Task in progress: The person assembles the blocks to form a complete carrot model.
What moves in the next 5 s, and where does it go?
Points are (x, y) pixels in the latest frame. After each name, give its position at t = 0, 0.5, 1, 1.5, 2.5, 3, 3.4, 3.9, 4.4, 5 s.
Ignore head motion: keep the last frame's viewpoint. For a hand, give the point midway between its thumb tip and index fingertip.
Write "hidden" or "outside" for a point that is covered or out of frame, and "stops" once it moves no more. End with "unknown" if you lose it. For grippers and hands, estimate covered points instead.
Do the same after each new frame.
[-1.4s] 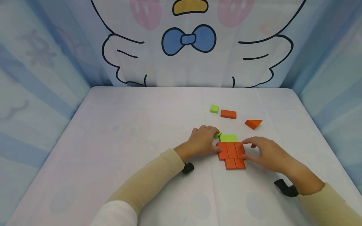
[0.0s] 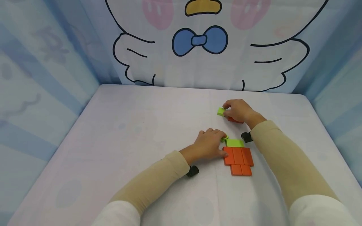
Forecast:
small green square block: (221, 112) (228, 110) (245, 127) (245, 136) stops
right hand: (224, 110) (231, 110) (247, 128) (247, 136) (246, 137) (243, 123) (238, 117) (236, 119) stops

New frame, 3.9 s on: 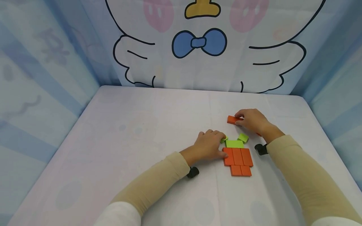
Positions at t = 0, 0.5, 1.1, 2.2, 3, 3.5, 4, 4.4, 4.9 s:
orange rectangular block: (235, 121) (234, 123) (237, 124) (250, 157) (248, 178) (246, 180) stops
right hand: (235, 120) (235, 121) (236, 122) (249, 157) (245, 178) (243, 180) (243, 180) (242, 179) (263, 134)

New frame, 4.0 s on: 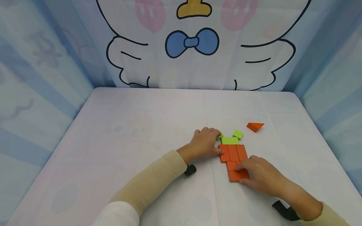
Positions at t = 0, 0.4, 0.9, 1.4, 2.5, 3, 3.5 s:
orange triangular block: (255, 127) (255, 127) (255, 127) (255, 129) (248, 183) (240, 187) (239, 184)
right hand: (237, 176) (237, 175) (256, 131) (257, 129) (247, 184) (240, 188) (238, 185)

